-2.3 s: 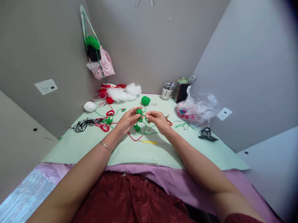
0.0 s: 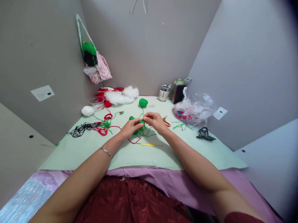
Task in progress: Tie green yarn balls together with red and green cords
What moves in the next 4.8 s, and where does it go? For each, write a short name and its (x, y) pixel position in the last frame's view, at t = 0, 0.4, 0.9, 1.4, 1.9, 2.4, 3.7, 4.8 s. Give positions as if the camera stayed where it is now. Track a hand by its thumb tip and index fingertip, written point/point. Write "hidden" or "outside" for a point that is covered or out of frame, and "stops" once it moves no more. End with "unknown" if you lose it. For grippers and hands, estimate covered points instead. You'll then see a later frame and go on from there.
joined green yarn balls: (141, 124) (141, 126) (143, 125) (140, 121) (137, 118) (137, 118) (138, 119) (143, 125)
left hand: (145, 125)/(147, 122) (145, 124)/(146, 124) (146, 127)/(147, 123) (142, 121)/(143, 117) (140, 119)/(140, 113) (140, 121)/(140, 114) (141, 120)/(140, 117) (146, 126)/(148, 125)
right hand: (143, 118)/(144, 120) (143, 121)/(143, 121) (146, 113)/(148, 115) (148, 111)/(149, 113) (144, 119)/(142, 121) (145, 121)/(142, 123) (144, 121)/(142, 122) (143, 119)/(143, 121)

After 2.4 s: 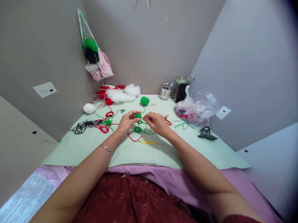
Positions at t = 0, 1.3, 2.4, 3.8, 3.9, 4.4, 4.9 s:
joined green yarn balls: (138, 116) (140, 117) (145, 124) (146, 125) (145, 125) (144, 122) (143, 123)
left hand: (142, 119)/(141, 113) (142, 118)/(142, 115) (147, 124)/(149, 124) (149, 124)/(148, 124) (148, 124)/(147, 123) (147, 122)/(145, 120) (146, 121)/(145, 121)
right hand: (146, 119)/(144, 121) (145, 120)/(143, 120) (145, 117)/(145, 119) (149, 110)/(151, 113) (150, 110)/(150, 113) (152, 107)/(152, 110) (151, 109)/(151, 110)

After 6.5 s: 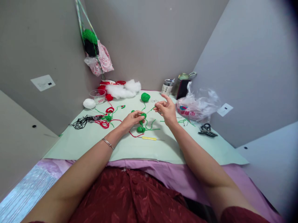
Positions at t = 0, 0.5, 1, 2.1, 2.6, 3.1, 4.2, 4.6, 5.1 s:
orange thread snips: hidden (169, 118) (169, 118) (169, 118) (169, 118) hidden (161, 112) (159, 107) (148, 115)
left hand: (146, 117)/(145, 114) (142, 114)/(141, 109) (142, 114)/(142, 110) (144, 118)/(141, 114) (147, 121)/(145, 118) (148, 122)/(148, 120) (143, 114)/(145, 111) stops
right hand: (155, 103)/(158, 97) (146, 115)/(143, 116) (147, 115)/(144, 117) (145, 116)/(144, 114) (147, 114)/(147, 115) (150, 107)/(154, 109) (162, 115)/(162, 114) (164, 108)/(161, 109) (147, 115)/(150, 120)

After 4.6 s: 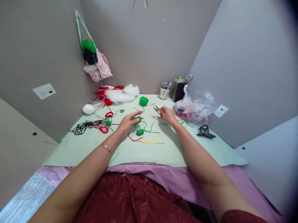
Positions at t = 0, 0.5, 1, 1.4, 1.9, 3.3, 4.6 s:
joined green yarn balls: (138, 120) (140, 121) (140, 122) (136, 123) (133, 132) stops
small green yarn ball with tail: (132, 116) (132, 116) (132, 116) (132, 116) (132, 116) (140, 119) (136, 124)
orange thread snips: (157, 110) (146, 119) (145, 119) (155, 113) (165, 118) stops
left hand: (142, 120)/(142, 112) (143, 122)/(144, 113) (144, 123)/(145, 114) (139, 116)/(139, 113) (122, 104)/(124, 104) (142, 113)/(141, 116) (140, 112)/(143, 112)
right hand: (162, 111)/(159, 112) (145, 118)/(149, 124) (143, 119)/(147, 124) (155, 113)/(154, 115) (148, 120)/(147, 122) (144, 113)/(145, 115) (145, 112)/(146, 115)

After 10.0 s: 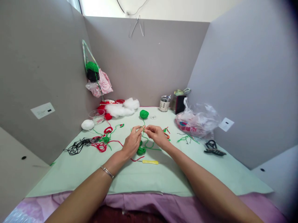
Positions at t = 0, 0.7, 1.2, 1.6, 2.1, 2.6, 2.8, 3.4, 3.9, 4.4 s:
joined green yarn balls: hidden hidden (134, 151) (134, 151) (134, 151) (134, 151) (134, 151) (134, 152) (135, 137) (138, 138)
small green yarn ball with tail: hidden (140, 143) (139, 143) (139, 143) (139, 143) (145, 140) (144, 144) (156, 138) (149, 145) (146, 146)
left hand: (141, 134)/(146, 127) (140, 134)/(146, 130) (142, 131)/(141, 131) (142, 132)/(140, 134) (137, 130)/(135, 131) (142, 129)/(144, 131) (144, 130)/(145, 133) (144, 148)/(142, 149) (139, 130)/(139, 133) (143, 132)/(141, 135)
right hand: (144, 131)/(144, 134) (144, 131)/(145, 135) (144, 134)/(142, 135) (144, 133)/(143, 135) (145, 132)/(144, 134) (145, 129)/(146, 131) (147, 127)/(149, 129) (155, 121)/(157, 123) (146, 130)/(147, 130) (145, 131)/(144, 132)

